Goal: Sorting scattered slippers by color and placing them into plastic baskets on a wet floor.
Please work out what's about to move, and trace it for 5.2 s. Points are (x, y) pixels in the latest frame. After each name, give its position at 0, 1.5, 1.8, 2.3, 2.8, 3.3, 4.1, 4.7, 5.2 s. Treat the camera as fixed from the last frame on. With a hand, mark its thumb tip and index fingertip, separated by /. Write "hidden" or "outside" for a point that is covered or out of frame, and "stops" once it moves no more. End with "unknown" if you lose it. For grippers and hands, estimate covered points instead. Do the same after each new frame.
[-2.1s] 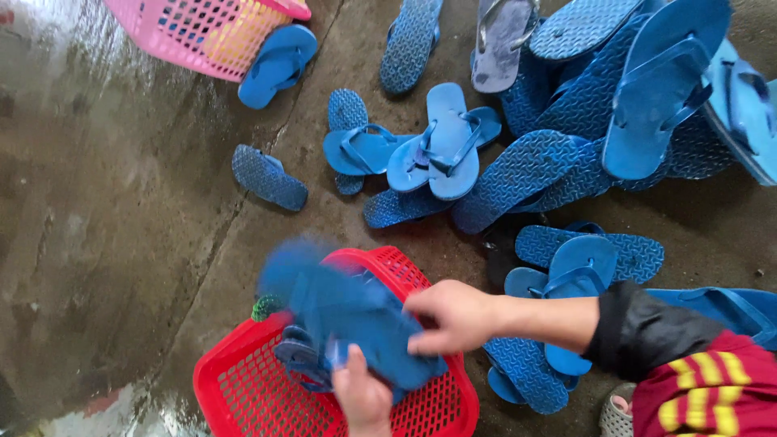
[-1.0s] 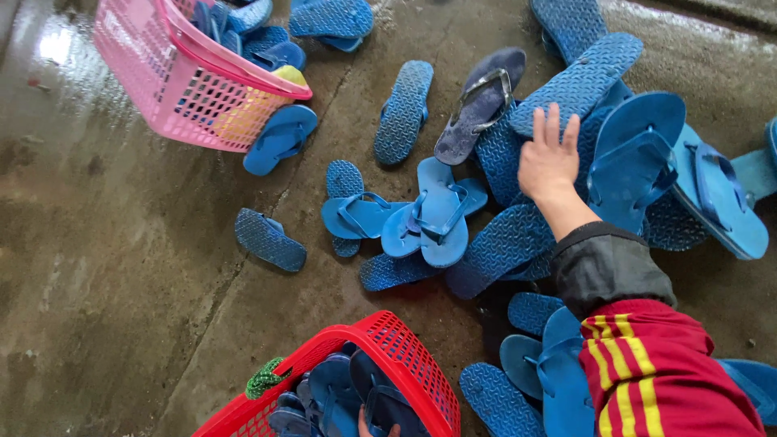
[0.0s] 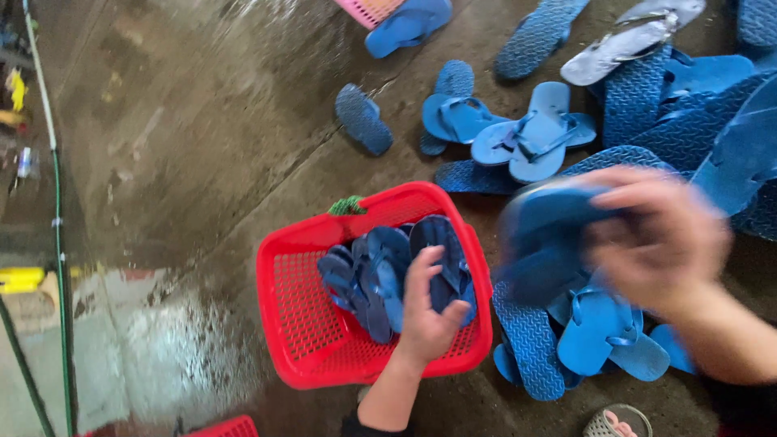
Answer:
blue flip-flop: (613, 164) (452, 241) (352, 292) (349, 283) stops
dark blue flip-flop: (656, 198) (656, 198) (613, 207) (543, 178) (435, 265) stops
blue flip-flop: (591, 328) (591, 328) (591, 328) (591, 328) (591, 328) (603, 311) (498, 254) (423, 288) (540, 298)
blue flip-flop: (640, 257) (640, 257) (640, 257) (640, 257) (640, 257) (640, 257) (574, 294) (520, 364) (542, 321)
faded blue flip-flop: (625, 346) (625, 346) (625, 346) (625, 346) (625, 346) (625, 346) (625, 346) (625, 346) (595, 325)
left hand: (455, 297)/(433, 254) (406, 281)/(408, 257) (326, 322)/(325, 310) (327, 326)/(317, 312) (357, 292)/(333, 281) (365, 286)/(331, 265) (454, 287)/(448, 272) (409, 313)/(412, 302) (527, 346)/(512, 320)
right hand: (608, 217)/(608, 198) (480, 254)/(468, 230) (627, 201)/(611, 182) (541, 201)/(550, 187) (445, 329)/(430, 292) (618, 306)/(664, 254) (581, 313)/(593, 282) (549, 320)/(532, 310) (591, 295)/(579, 294)

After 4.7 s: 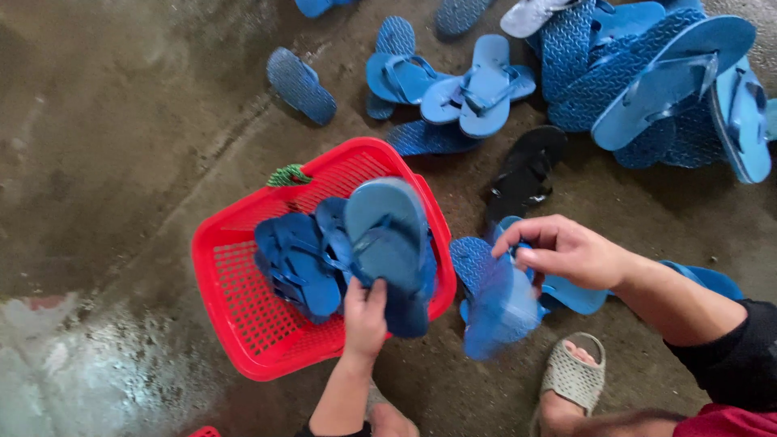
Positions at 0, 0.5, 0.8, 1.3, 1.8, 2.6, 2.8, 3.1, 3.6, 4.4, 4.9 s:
black flip-flop: (524, 176) (524, 176) (524, 176) (524, 176) (524, 176) (524, 176) (524, 176) (524, 176) (524, 176) (512, 180) (474, 243)
blue flip-flop: (388, 252) (507, 243) (516, 346) (421, 368) (432, 348) (432, 348) (432, 348) (432, 348) hidden hidden hidden
blue flip-flop: (500, 303) (517, 263) (530, 321) (401, 371) (393, 360) hidden hidden hidden hidden hidden hidden
faded blue flip-flop: (559, 277) (544, 265) (540, 261) (526, 259) (491, 315) (509, 316) (525, 312) (519, 306) stops
blue flip-flop: (474, 273) (474, 273) (474, 273) (474, 273) (531, 279) (509, 307) (517, 290) (518, 285) (518, 285) hidden hidden
bright blue flip-flop: (694, 282) (694, 282) (694, 282) (694, 282) (694, 282) (694, 282) (694, 282) (669, 265) (626, 190) (535, 195) (479, 273)
left hand: (377, 281)/(379, 269) (496, 293)/(479, 271) (488, 360)/(486, 339) (404, 360)/(392, 337) (467, 312)/(459, 292) (411, 354)/(406, 358) (404, 366)/(390, 357) (446, 351)/(435, 353) (510, 248)/(496, 226) (518, 234)/(507, 242) (483, 334)/(453, 308)
right hand: (519, 259)/(499, 255) (546, 237)/(535, 239) (545, 289)/(565, 239) (526, 281)/(525, 275) (491, 343)/(482, 335) (546, 329)/(540, 313) (545, 353)/(542, 343) (586, 304)/(600, 270) (588, 240)/(560, 211) (528, 209)/(550, 210) (474, 129)/(462, 98)

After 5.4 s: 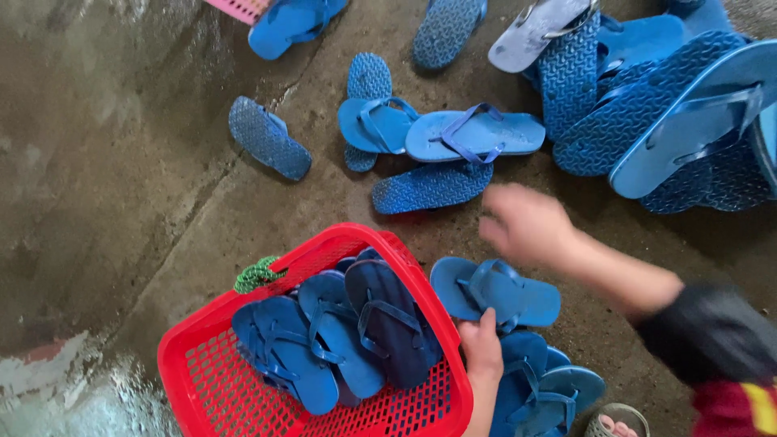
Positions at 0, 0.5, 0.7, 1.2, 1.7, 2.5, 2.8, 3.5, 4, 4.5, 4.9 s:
red plastic basket with green cord: (316, 340) (316, 340) (316, 340) (316, 340) (260, 335) (235, 291) (185, 283) stops
light blue flip-flop: (495, 293) (530, 388) (526, 408) hidden hidden hidden hidden hidden hidden hidden hidden
blue flip-flop with purple-blue strap: (475, 135) (463, 143) (477, 113) (205, 267) stops
bright blue flip-flop: (432, 187) (432, 187) (432, 187) (432, 187) (432, 187) (432, 187) (425, 189) (467, 300) (501, 325) (500, 351) (456, 329)
left hand: (490, 310)/(481, 306) (519, 420)/(491, 359) (515, 418)/(519, 418) (300, 416)/(272, 402) (181, 379)/(181, 391) (139, 379)/(138, 380) (205, 391)/(186, 379) (441, 407)/(406, 398) (445, 372)/(434, 368) (394, 297)/(362, 277) (453, 329)/(443, 301)
right hand: (483, 232)/(485, 197) (491, 185)/(498, 116) (470, 186)/(494, 113) (396, 387)/(381, 333) (321, 293)/(341, 266) (443, 196)/(471, 164) (479, 219)/(466, 179) (510, 271)/(495, 268) (545, 309)/(505, 259) (524, 311)/(494, 297) (474, 287)/(461, 270)

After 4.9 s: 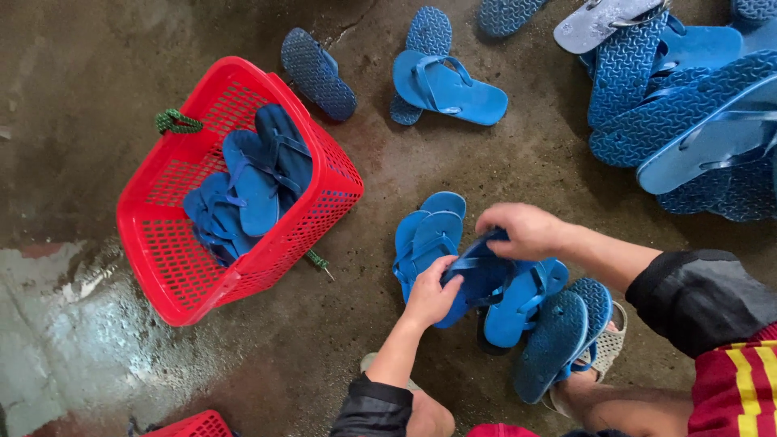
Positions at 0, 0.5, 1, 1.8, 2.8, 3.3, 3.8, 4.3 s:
bright blue flip-flop: (471, 277) (461, 263) (461, 263) hidden hidden hidden hidden hidden
blue flip-flop: (449, 87) (449, 87) (449, 87) (434, 94) hidden hidden (514, 267) (514, 267)
blue flip-flop with patterned sole: (421, 63) (421, 63) (421, 63) (421, 63) hidden hidden (442, 241) (431, 274)
blue cross-strap slipper: (318, 74) (318, 74) (318, 74) (318, 74) (318, 79) (344, 95) (390, 169) (317, 169)
blue flip-flop with patterned sole: (550, 346) (550, 343) (492, 278) (507, 281) hidden hidden hidden hidden
left hand: (463, 280)/(457, 255) (407, 261)/(386, 248) (433, 248)/(404, 237) (454, 231)/(425, 219) (452, 252)/(440, 233) (461, 227)/(430, 215) (430, 207)/(412, 194) (255, 201)/(246, 173)
right hand: (491, 246)/(482, 230) (594, 314)/(555, 293) (512, 271)/(522, 252) (446, 130)/(467, 86) (333, 112)/(352, 98) (374, 128)/(376, 104) (462, 194)/(459, 191) (441, 242)/(436, 239)

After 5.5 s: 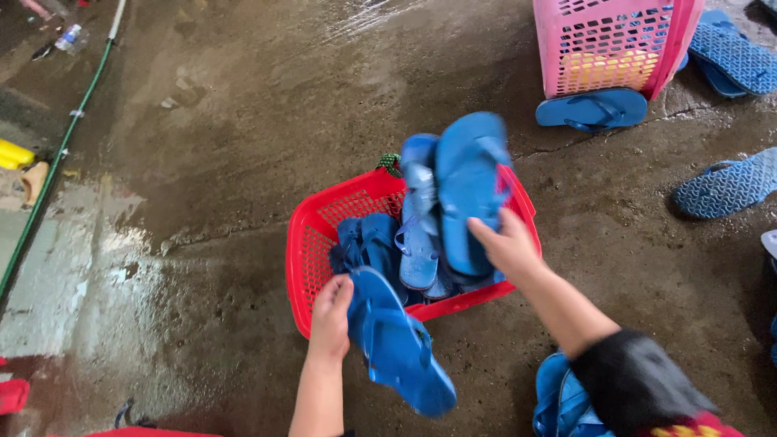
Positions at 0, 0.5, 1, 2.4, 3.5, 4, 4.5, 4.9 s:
blue flip-flop: (471, 192) (466, 220) outside hidden hidden hidden hidden hidden
blue flip-flop with patterned sole: (398, 340) (439, 345) (590, 393) hidden hidden hidden hidden hidden
left hand: (350, 281)/(356, 280) (407, 269)/(414, 272) (631, 351)/(629, 332) outside outside outside outside/(716, 417) (710, 427)/(706, 422)
right hand: (472, 224)/(485, 227) (507, 234)/(509, 241) outside outside outside outside outside outside

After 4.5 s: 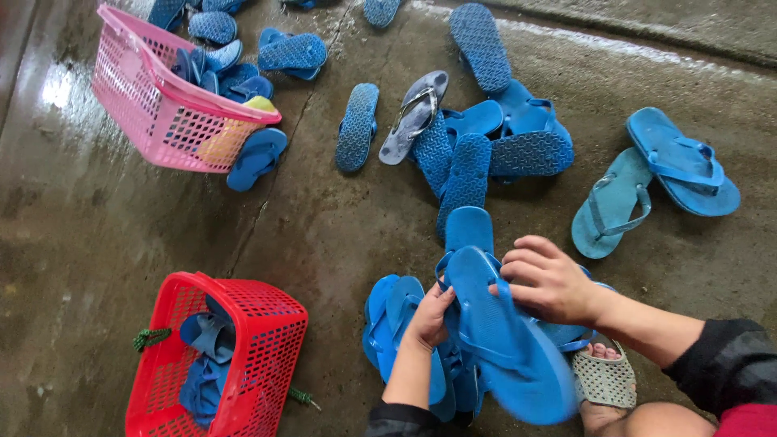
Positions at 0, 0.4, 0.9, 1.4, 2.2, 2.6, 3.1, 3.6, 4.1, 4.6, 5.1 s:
red plastic basket with green cord: (216, 358) (216, 358) (216, 358) (216, 358) (302, 290) (282, 296) stops
blue flip-flop with patterned sole: (465, 182) (465, 182) (465, 182) (465, 182) (465, 182) (465, 182) (457, 188) (414, 247) (284, 318) (253, 325) (258, 372)
blue flip-flop with patterned sole: (433, 154) (433, 154) (433, 154) (433, 154) (433, 154) (433, 154) (433, 154) (433, 154) (429, 145) (400, 216) (250, 311)
pair of blue flip-flops: (498, 322) (476, 268) (464, 315) (294, 271) (296, 257) stops
left hand: (454, 287)/(454, 265) (439, 284)/(447, 277) (448, 336)/(449, 295) (250, 349)/(225, 346) (383, 284)/(374, 291) (368, 291)/(348, 276) (442, 279)/(429, 261) (424, 262)/(406, 246) (301, 334)/(283, 341) (250, 333)/(243, 334) (251, 381)/(238, 387)
right hand: (504, 294)/(505, 290) (521, 264)/(528, 262) (496, 337)/(500, 307) (335, 276)/(334, 244) (349, 254)/(350, 230) (509, 186)/(536, 178) (459, 205)/(437, 193) (429, 237)/(424, 240) (414, 188)/(423, 134) (423, 224)/(409, 201) (269, 301)/(273, 268)

